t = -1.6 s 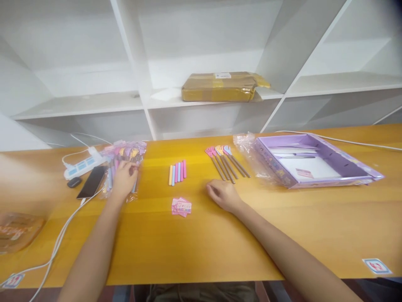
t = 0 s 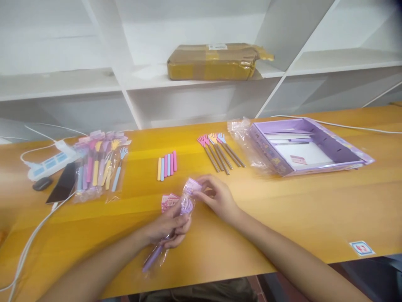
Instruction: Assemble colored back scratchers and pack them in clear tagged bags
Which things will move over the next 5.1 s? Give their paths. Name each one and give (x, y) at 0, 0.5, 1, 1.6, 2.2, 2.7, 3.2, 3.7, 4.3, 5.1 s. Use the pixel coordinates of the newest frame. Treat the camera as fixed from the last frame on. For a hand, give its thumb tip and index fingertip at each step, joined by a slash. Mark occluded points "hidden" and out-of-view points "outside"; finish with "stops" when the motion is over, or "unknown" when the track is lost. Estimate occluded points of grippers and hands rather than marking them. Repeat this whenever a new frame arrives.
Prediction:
purple claw back scratcher: (175, 224) (178, 228) (178, 230) (174, 250) (169, 241) (201, 220) (201, 221) (202, 212) (201, 209) (246, 259)
purple handle grip: (153, 256) (151, 255) (150, 256) (143, 260) (140, 260) (185, 238) (187, 237) (188, 229) (187, 223) (215, 267)
clear plastic bag: (165, 243) (162, 250) (160, 251) (165, 257) (161, 249) (221, 187) (232, 145) (247, 139) (243, 145) (243, 145)
pink paper tag: (192, 186) (197, 196) (198, 197) (185, 200) (173, 204) stops
left hand: (188, 216)/(188, 220) (192, 232)/(201, 210) (192, 228)/(199, 204) (195, 260)/(209, 255) (185, 242)/(191, 254) (182, 255)/(190, 258) (190, 246)/(188, 257) (191, 237)/(187, 249) (192, 229)/(196, 241) (211, 271)/(197, 284)
right hand: (194, 193)/(197, 181) (199, 191)/(194, 188) (200, 191)/(197, 191) unknown

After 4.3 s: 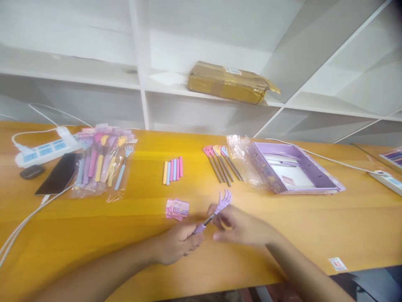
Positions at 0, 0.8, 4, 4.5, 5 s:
purple claw back scratcher: (212, 216) (263, 268) hidden hidden (261, 174)
purple handle grip: (198, 230) (234, 274) hidden hidden (144, 161)
left hand: (206, 236)/(205, 248) (236, 278)/(213, 293) unknown
right hand: (212, 234)/(210, 225) (243, 253)/(253, 278) unknown

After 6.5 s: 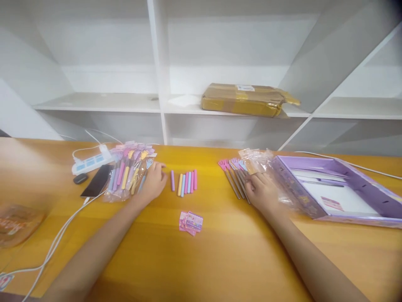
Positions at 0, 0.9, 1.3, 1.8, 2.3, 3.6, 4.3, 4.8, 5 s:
yellow claw back scratcher: (139, 165) (143, 157) (191, 232) (185, 245) (180, 249) (181, 257) (217, 240) (210, 217) (216, 222)
yellow handle grip: hidden (132, 187) (165, 271) (161, 264) (155, 262) (155, 265) (196, 249) (199, 233) (200, 237)
clear plastic bag: hidden (141, 161) (180, 259) (181, 253) (177, 251) (175, 259) (232, 232) (243, 183) (261, 177)
pink paper tag: hidden (155, 137) (203, 203) (214, 224) (208, 229) (193, 219) stops
left hand: (162, 173)/(165, 168) (142, 168)/(145, 159) (206, 236)/(201, 223) (195, 239)/(208, 226) (194, 241)/(204, 225) (194, 256)/(196, 270) (197, 254)/(202, 263) (199, 240)/(193, 253) (201, 246)/(189, 251)
right hand: (247, 180)/(244, 182) (247, 178)/(246, 183) (209, 212)/(204, 208) (214, 216)/(217, 212) (217, 219)/(215, 215) (211, 231)/(206, 226) (263, 206)/(259, 227) (238, 199)/(234, 203) (270, 182)/(267, 190)

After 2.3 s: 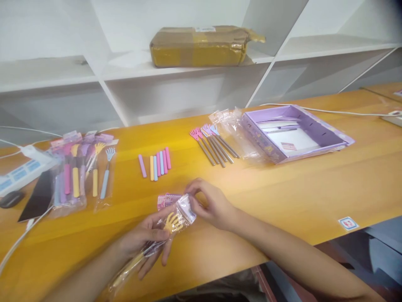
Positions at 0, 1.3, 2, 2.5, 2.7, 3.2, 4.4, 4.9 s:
yellow claw back scratcher: (158, 242) (158, 253) (194, 220) (185, 197) (191, 200) (191, 202) (201, 225) (243, 212)
yellow handle grip: (128, 272) (125, 279) (173, 239) (173, 219) (177, 222) (177, 222) (173, 223) outside
clear plastic bag: (150, 252) (147, 263) (205, 210) (210, 154) (227, 142) (239, 135) (237, 139) (237, 139)
pink paper tag: (187, 208) (170, 203) stops
left hand: (169, 230)/(181, 205) (169, 249)/(177, 258) (172, 247)/(182, 249) (174, 228)/(171, 241) (177, 234)/(167, 241) (174, 236)/(164, 243) (161, 225)/(166, 228) (162, 298)/outside
right hand: (191, 199)/(188, 196) (188, 211)/(181, 209) (231, 174)/(231, 195) (207, 173)/(205, 176) (236, 145)/(235, 153) (249, 130)/(248, 131) (168, 224)/(186, 239) outside

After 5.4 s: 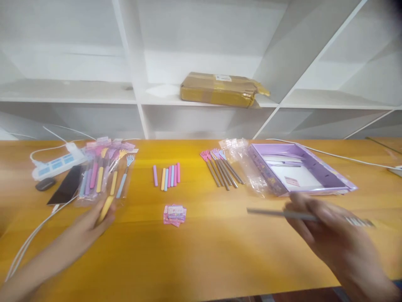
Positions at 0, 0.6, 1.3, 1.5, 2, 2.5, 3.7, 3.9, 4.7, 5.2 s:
yellow claw back scratcher: (311, 217) (224, 158) (220, 168) stops
yellow handle grip: (106, 209) (142, 172) (158, 178) stops
yellow claw back scratcher: (117, 162) (117, 162) (117, 162) (117, 162) (117, 162) (117, 164) (186, 228) (180, 241) (172, 247) (173, 256)
clear plastic bag: (115, 176) (115, 176) (115, 176) (115, 176) (115, 176) (115, 169) (196, 236) (188, 249) (176, 252) (177, 258)
pink paper tag: hidden hidden hidden hidden hidden hidden (207, 190) (200, 203) (188, 207) (190, 209)
left hand: (113, 214)/(116, 207) (142, 185)/(146, 177) (149, 186)/(155, 179) (149, 187)/(155, 180) (128, 177)/(127, 173) (117, 174)/(112, 169) (176, 224)/(176, 220) (183, 222)/(189, 217) (187, 233)/(190, 217) (190, 243)/(193, 220)
right hand: (303, 206)/(291, 222) (221, 166)/(221, 165) (222, 167)/(219, 165) (230, 165)/(227, 165) (208, 197)/(205, 203) (216, 194)/(212, 200) (190, 221)/(182, 224) (183, 241)/(177, 245) (194, 217)/(194, 210) (197, 210)/(196, 211)

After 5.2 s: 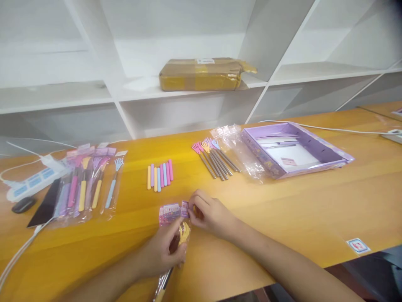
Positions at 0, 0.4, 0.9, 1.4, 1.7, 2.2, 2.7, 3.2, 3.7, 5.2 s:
yellow claw back scratcher: (171, 264) (170, 267) (171, 267) (171, 266) (171, 265) (168, 266) (167, 287) (167, 288) (175, 256) (200, 221)
clear plastic bag: (165, 277) (162, 279) (163, 277) (161, 279) (161, 277) (147, 285) outside outside outside (239, 148)
pink paper tag: (185, 209) (186, 209) (189, 211) (189, 211) (190, 211) (191, 211) (170, 216) (164, 215) stops
left hand: (188, 246)/(190, 219) (188, 243)/(191, 217) (188, 244)/(192, 226) (189, 244)/(191, 233) (189, 245)/(190, 238) (189, 247)/(193, 234) (189, 280)/(199, 265) (191, 282)/(192, 267) (179, 236)/(188, 237) (185, 237)/(190, 250)
right hand: (192, 209)/(191, 210) (187, 215)/(190, 210) (195, 204)/(190, 207) (195, 201)/(193, 199) (197, 202)/(196, 205) (192, 200)/(195, 205) (169, 204)/(176, 205) (167, 222)/(161, 205) (181, 210)/(181, 218) (252, 142)/(257, 138)

